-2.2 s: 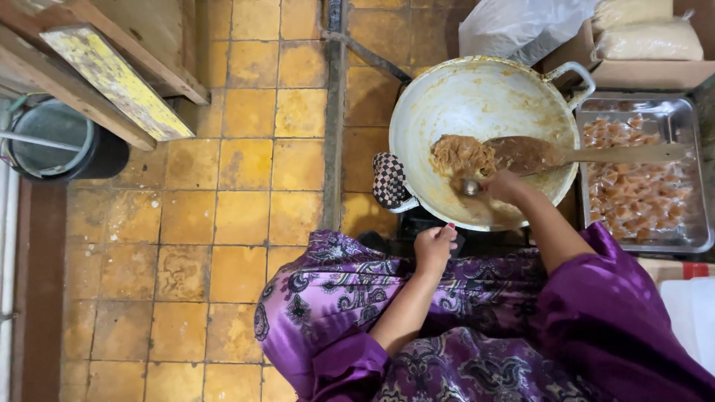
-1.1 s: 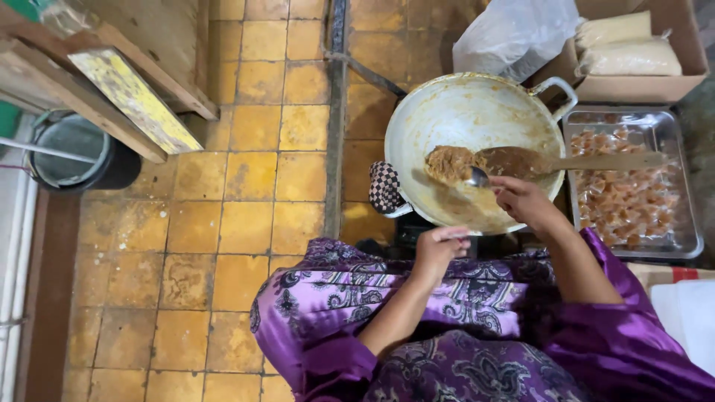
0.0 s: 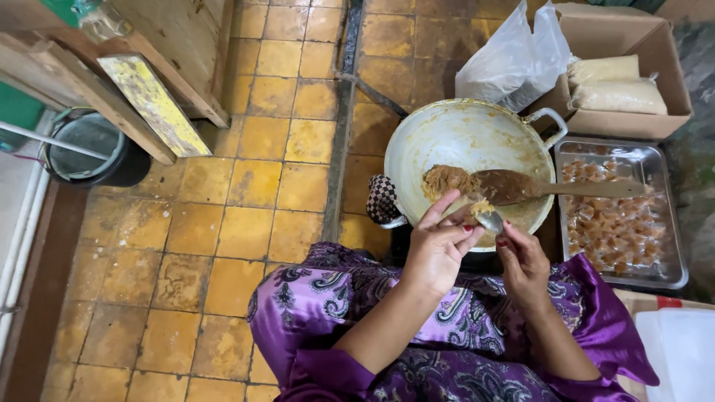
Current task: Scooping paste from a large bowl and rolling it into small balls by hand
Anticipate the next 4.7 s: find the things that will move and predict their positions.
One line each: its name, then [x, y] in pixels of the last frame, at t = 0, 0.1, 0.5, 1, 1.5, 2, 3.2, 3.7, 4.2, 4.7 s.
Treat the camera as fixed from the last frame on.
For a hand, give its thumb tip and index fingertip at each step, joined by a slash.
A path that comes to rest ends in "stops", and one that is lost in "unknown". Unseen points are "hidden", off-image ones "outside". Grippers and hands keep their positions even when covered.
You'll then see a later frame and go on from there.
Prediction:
metal spoon: [490, 221] [492, 225] [493, 226] [502, 207] [492, 198] [480, 193] hidden hidden hidden hidden
clear plastic wrapper with paste portion: [467, 214] [470, 215] [472, 217] [468, 207] [462, 209] [459, 213] [453, 211] [457, 214] [467, 225] [479, 223]
left hand: [471, 226]/[457, 189] [471, 230]/[460, 194] [468, 233]/[458, 199] [464, 223]/[452, 192] [456, 219]/[446, 190] [442, 207]/[446, 200] [436, 205]/[440, 199] [440, 208]/[443, 202] [452, 220]/[454, 214] [465, 229]/[470, 206]
right hand: [501, 242]/[509, 222] [501, 244]/[510, 225] [499, 244]/[507, 226] [523, 227]/[524, 209] [515, 220]/[508, 209] [498, 223]/[493, 210] [506, 223]/[499, 213] [476, 219]/[471, 210] [485, 228]/[471, 212] [500, 230]/[481, 207]

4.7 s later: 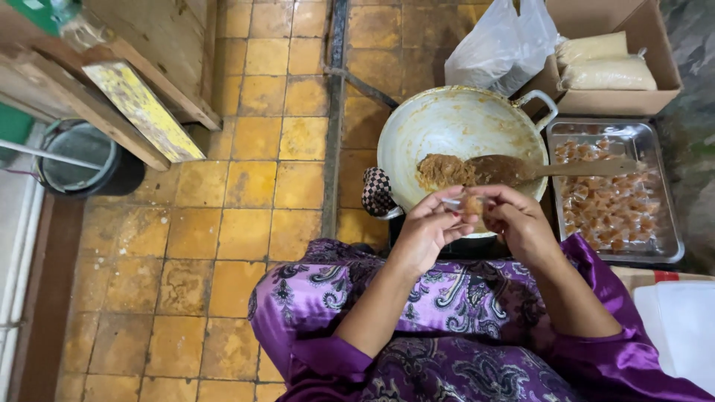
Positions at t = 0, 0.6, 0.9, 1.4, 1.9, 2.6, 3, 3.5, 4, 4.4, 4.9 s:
clear plastic wrapper with paste portion: [471, 205] [489, 205] [504, 209] [521, 223] [518, 219] [511, 214] [515, 206] [499, 220] [497, 185] [474, 152] [477, 157]
left hand: [457, 213]/[461, 189] [490, 213]/[487, 187] [504, 211]/[498, 189] [517, 226]/[518, 208] [503, 217]/[511, 205] [509, 219]/[511, 204] [505, 208]/[505, 194] [487, 210]/[496, 205] [484, 175]/[486, 173] [460, 140]/[463, 138] [460, 158]/[466, 141]
right hand: [492, 211]/[472, 190] [504, 219]/[512, 214] [517, 219]/[524, 217] [539, 230]/[541, 192] [554, 222]/[487, 180] [529, 212]/[488, 172] [524, 207]/[522, 178] [515, 206]/[512, 213] [514, 167]/[504, 175] [488, 133]/[482, 139] [484, 169]/[489, 143]

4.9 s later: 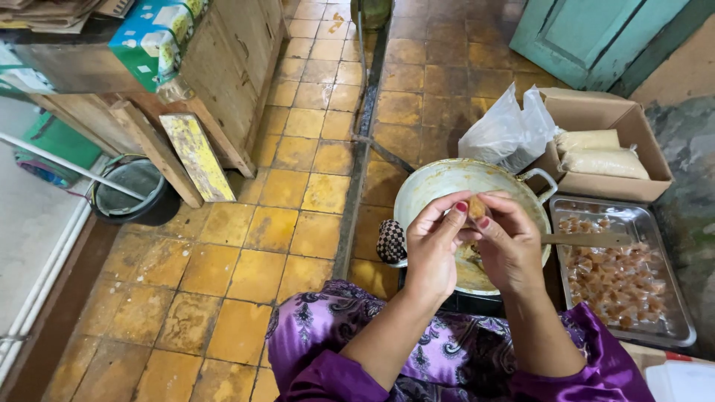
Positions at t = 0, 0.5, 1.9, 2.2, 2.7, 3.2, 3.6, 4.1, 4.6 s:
clear plastic wrapper with paste portion: [476, 208] [485, 215] [480, 230] [487, 235] [487, 237] [475, 221] [486, 224] [504, 235] [536, 264]
left hand: [462, 206]/[467, 194] [477, 216]/[478, 203] [464, 226]/[467, 214] [491, 240]/[490, 226] [481, 239]/[483, 228] [466, 232]/[467, 221] [473, 232]/[473, 216] [500, 241]/[502, 232] [513, 250]/[506, 229]
right hand: [482, 218]/[486, 198] [490, 219]/[491, 206] [499, 228]/[490, 222] [498, 239]/[495, 233] [495, 240]/[489, 234] [485, 219]/[482, 209] [506, 230]/[496, 215] [510, 243]/[506, 239] [547, 261]/[540, 258]

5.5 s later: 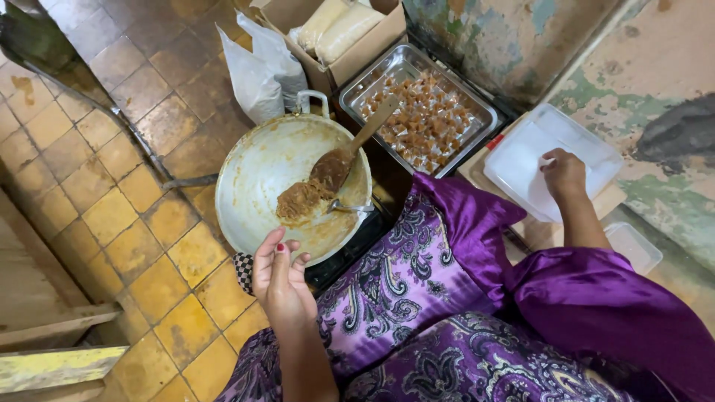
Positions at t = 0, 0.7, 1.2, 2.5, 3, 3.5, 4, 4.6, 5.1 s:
metal spoon: [342, 207] [342, 207] [342, 207] [304, 203] [317, 204] [317, 208] [315, 208] [324, 204] [327, 203]
clear plastic wrapper sheet: [544, 163] [473, 175] [342, 220] [337, 255] [336, 255] [336, 256] [335, 255] [330, 254] [329, 256]
left hand: [282, 247]/[278, 233] [417, 221]/[407, 197] [321, 232]/[326, 230] [334, 259]/[340, 258] [333, 258]/[339, 257] [333, 260]/[339, 259] [333, 259]/[339, 257] [330, 259]/[336, 258] [328, 259]/[331, 257]
right hand: [549, 162]/[544, 156] [491, 157]/[484, 152] [360, 199]/[353, 192] [320, 208]/[316, 206] [324, 209]/[323, 206] [322, 213]/[315, 208] [317, 214]/[314, 209] [337, 212]/[332, 210] [337, 207]/[336, 201]

